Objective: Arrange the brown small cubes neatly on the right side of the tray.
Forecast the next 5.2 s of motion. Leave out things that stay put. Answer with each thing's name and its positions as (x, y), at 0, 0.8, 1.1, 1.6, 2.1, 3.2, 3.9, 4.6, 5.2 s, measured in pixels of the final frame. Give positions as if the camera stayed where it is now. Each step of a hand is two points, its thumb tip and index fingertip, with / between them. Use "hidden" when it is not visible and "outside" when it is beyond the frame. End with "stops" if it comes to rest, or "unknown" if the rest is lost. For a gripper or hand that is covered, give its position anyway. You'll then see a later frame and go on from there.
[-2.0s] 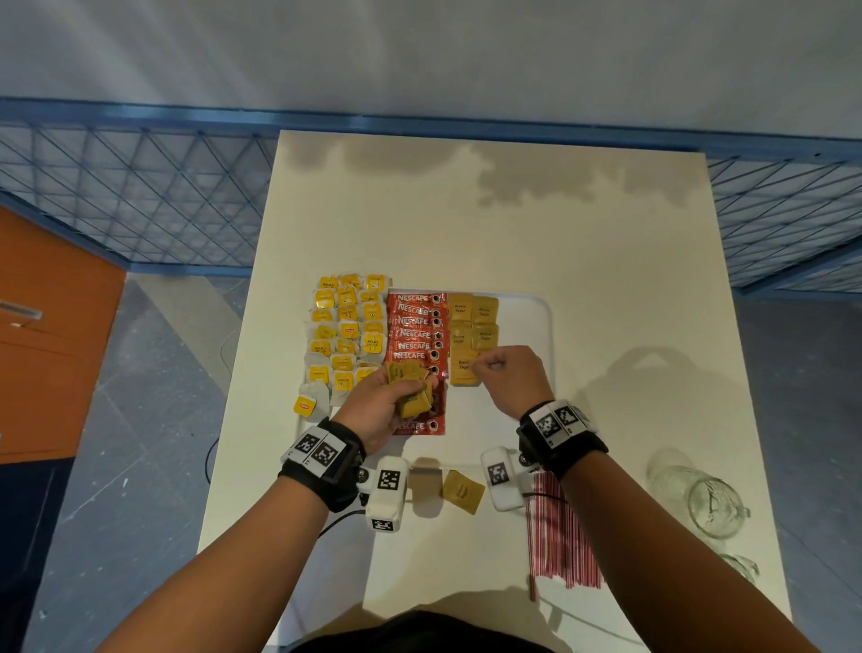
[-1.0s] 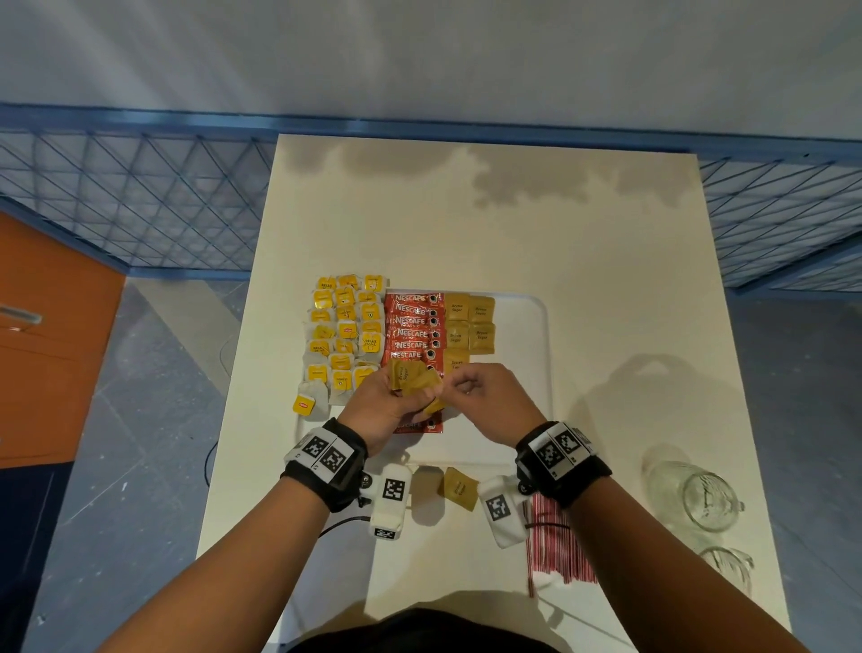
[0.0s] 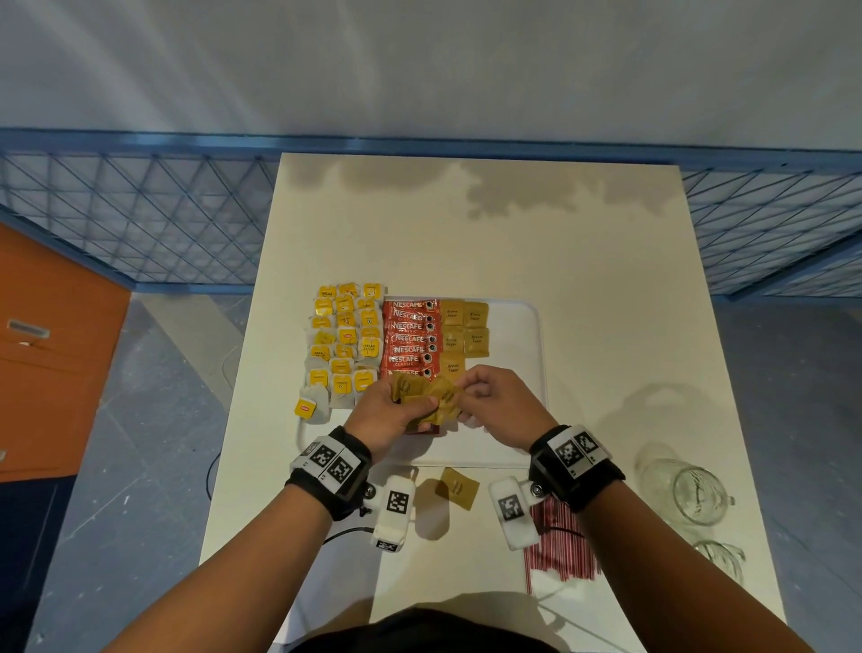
brown sachet: (446, 394) (453, 372) (481, 364) stops
brown sachet: hidden hidden hidden hidden (432, 406) (440, 416) (452, 395) stops
brown sachet: hidden hidden hidden hidden hidden hidden hidden (434, 414) (458, 420)
stack of brown sachets: (420, 396) (420, 393) (418, 393) (411, 395) (402, 390) (400, 404) (405, 412) (409, 404) (416, 416)
left hand: (436, 403)/(435, 392) (438, 384)/(438, 382) (422, 395)/(426, 379) (418, 402)/(420, 386) (424, 402)/(426, 392) (424, 407)/(426, 404) (402, 400)/(418, 393) (417, 403)/(427, 402) (411, 415)/(422, 404)
right hand: (459, 397)/(455, 393) (460, 377)/(461, 388) (489, 360)/(487, 371) (483, 364)/(491, 368) (444, 389)/(442, 401) (450, 416)/(451, 424) (467, 395)/(474, 409) (450, 411)/(444, 417) (463, 415)/(464, 428)

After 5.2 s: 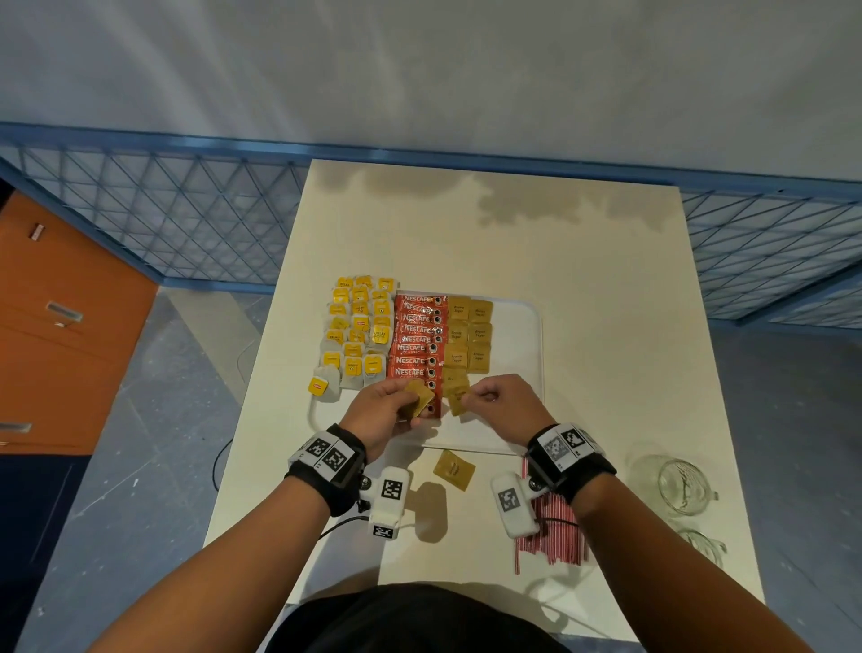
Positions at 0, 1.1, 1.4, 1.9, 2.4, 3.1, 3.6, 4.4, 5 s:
brown sachet: (458, 400) (479, 375) stops
brown sachet: hidden (427, 389) (432, 390) (440, 397) (452, 403) stops
brown sachet: (454, 469) (454, 469) (454, 469) (454, 469) (454, 469) (454, 469) (453, 470) (456, 469) (466, 421)
left hand: (415, 395)/(425, 386) (421, 395)/(425, 390) (427, 397)/(425, 400) (439, 414)/(439, 422) (436, 418)/(441, 415) (409, 439)/(412, 438) (426, 459)/(427, 467) (446, 465)/(442, 470) (440, 435)/(438, 431)
right hand: (463, 398)/(463, 410) (443, 390)/(446, 410) (447, 393)/(448, 401) (446, 400)/(444, 408) (459, 403)/(461, 417) (464, 403)/(474, 417) (451, 456)/(464, 464) (462, 464)/(468, 472) (477, 415)/(477, 429)

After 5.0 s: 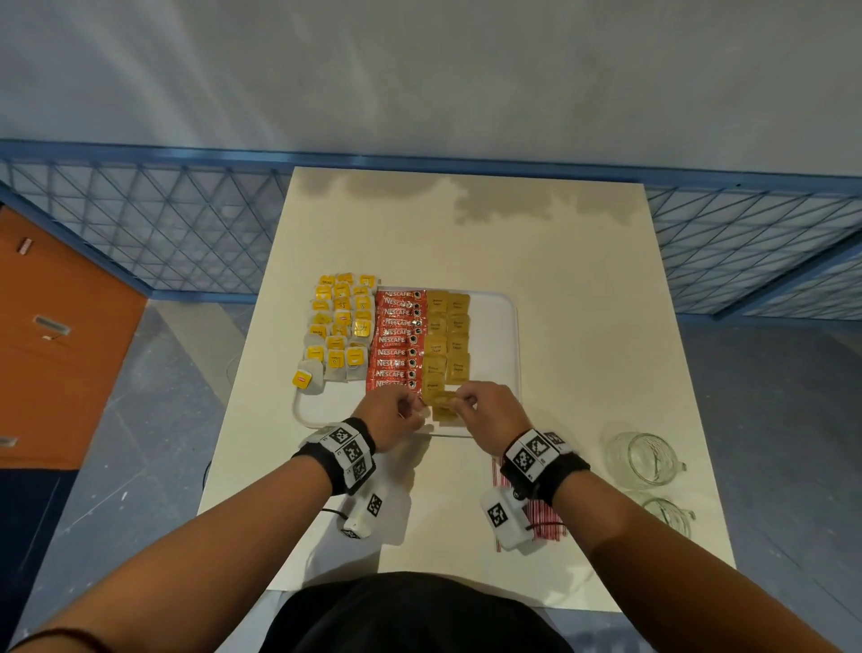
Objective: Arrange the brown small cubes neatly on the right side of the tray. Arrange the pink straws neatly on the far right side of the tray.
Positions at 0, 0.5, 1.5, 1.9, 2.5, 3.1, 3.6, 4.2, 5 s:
brown sachet: (444, 405) (455, 389) stops
bunch of pink straws: (548, 518) (548, 518) (539, 505) (531, 482) (480, 478) (488, 485) (479, 479) (476, 477) (468, 471)
bunch of pink straws: (531, 513) (531, 513) (531, 513) (516, 486) (486, 492) (490, 495) (481, 499) stops
left hand: (421, 420)/(418, 416) (414, 429)/(405, 433) (429, 433)/(428, 435) (477, 487)/(479, 463) (471, 483)/(476, 455) (480, 490)/(484, 471) (465, 477)/(462, 467) (472, 486)/(464, 474) (459, 474)/(445, 481)
right hand: (455, 399)/(456, 412) (465, 384)/(470, 395) (510, 443)/(532, 427) (499, 496)/(541, 452) (498, 511)/(485, 466) (492, 496)/(501, 481) (483, 484)/(481, 474) (480, 477)/(481, 471) (472, 469)/(486, 466)

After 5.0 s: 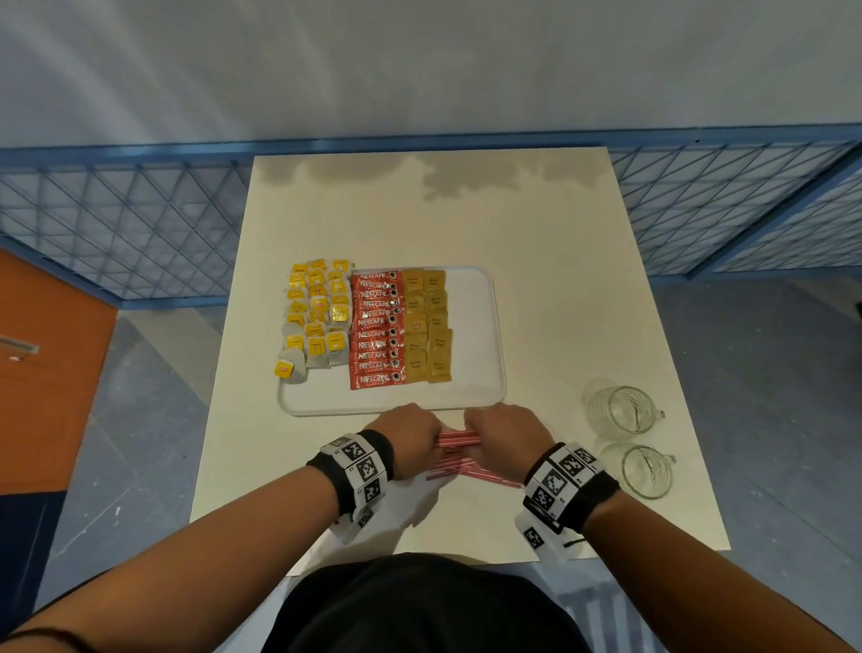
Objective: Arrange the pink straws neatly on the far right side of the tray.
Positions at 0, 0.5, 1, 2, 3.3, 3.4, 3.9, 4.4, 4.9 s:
bunch of pink straws: (457, 439) (450, 432) (439, 408) (428, 382) (452, 294) stops
left hand: (448, 443)/(435, 452) (443, 439)/(433, 439) (440, 377)/(430, 398) (427, 356)/(436, 374) (430, 324)/(428, 303) (429, 326)/(429, 301) (446, 332)/(453, 312) (442, 326)/(449, 291) (442, 331)/(450, 298)
right hand: (460, 437)/(474, 433) (454, 431)/(466, 435) (438, 417)/(449, 435) (421, 395)/(423, 411) (444, 301)/(461, 317) (445, 300)/(462, 315) (468, 298)/(467, 302) (466, 298)/(461, 288) (467, 306)/(459, 290)

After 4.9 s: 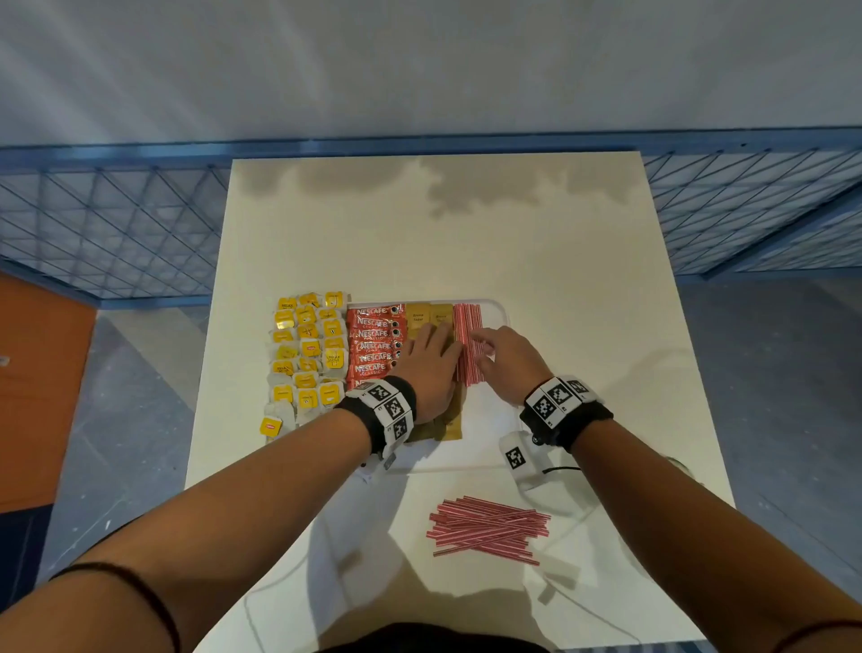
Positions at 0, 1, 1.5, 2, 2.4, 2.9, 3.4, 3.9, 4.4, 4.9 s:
bunch of pink straws: (488, 528) (494, 530) (487, 523) (484, 522) (483, 522) (481, 519) (477, 514) (460, 489) (445, 441) (436, 440)
left hand: (452, 383)/(461, 342) (485, 545)/(481, 509) (481, 528)/(466, 516) (472, 526)/(465, 509) (471, 524)/(463, 509) (470, 525)/(458, 514) (456, 520)/(455, 534) (453, 501)/(445, 494) (452, 429)/(471, 446) (439, 422)/(452, 437)
right hand: (482, 354)/(471, 331) (500, 556)/(509, 516) (526, 570)/(520, 559) (528, 573)/(520, 558) (502, 524)/(500, 517) (495, 522)/(492, 509) (478, 515)/(492, 517) (467, 502)/(485, 516) (433, 468)/(439, 494) (438, 499)/(463, 506)

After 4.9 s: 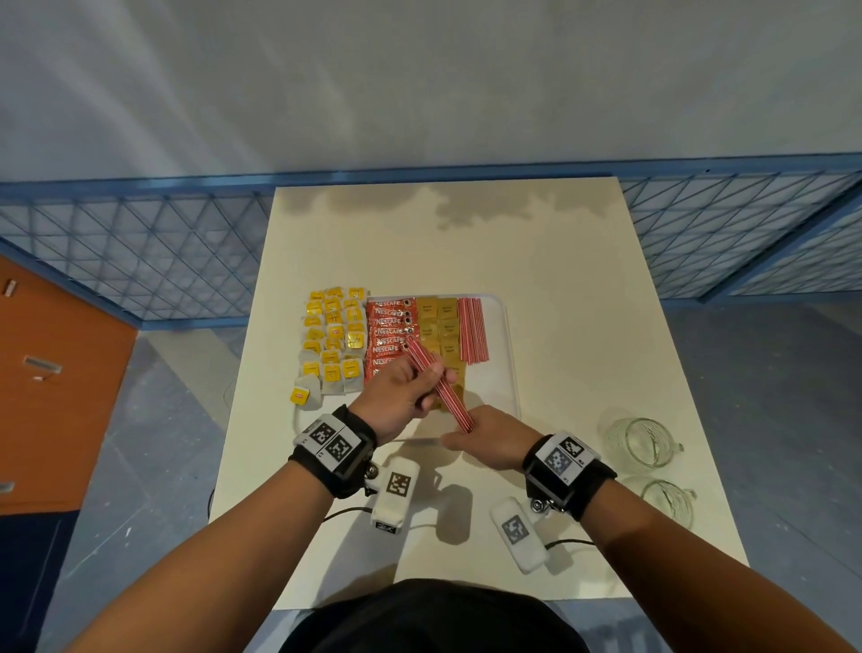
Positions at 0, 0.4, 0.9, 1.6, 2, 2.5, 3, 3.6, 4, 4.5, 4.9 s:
bunch of pink straws: (440, 385) (440, 381) (447, 383) (449, 381) (438, 377) (441, 373) (438, 381) (456, 365) (475, 338) (482, 323) (485, 326)
left hand: (442, 363)/(452, 372) (443, 363)/(454, 371) (451, 368)/(446, 350) (443, 364)/(440, 342) (434, 349)/(447, 371) (441, 344)/(452, 358) (440, 353)/(448, 370) (463, 350)/(470, 365) (467, 319)/(469, 331) (469, 332)/(470, 307) (471, 334)/(476, 307)
right hand: (442, 439)/(463, 444) (435, 424)/(449, 431) (443, 414)/(457, 432) (443, 408)/(459, 425) (436, 422)/(450, 433) (472, 414)/(467, 431) (457, 382)/(467, 408) (456, 393)/(474, 411) (475, 352)/(485, 372) (482, 334)/(497, 342) (493, 327)/(504, 341)

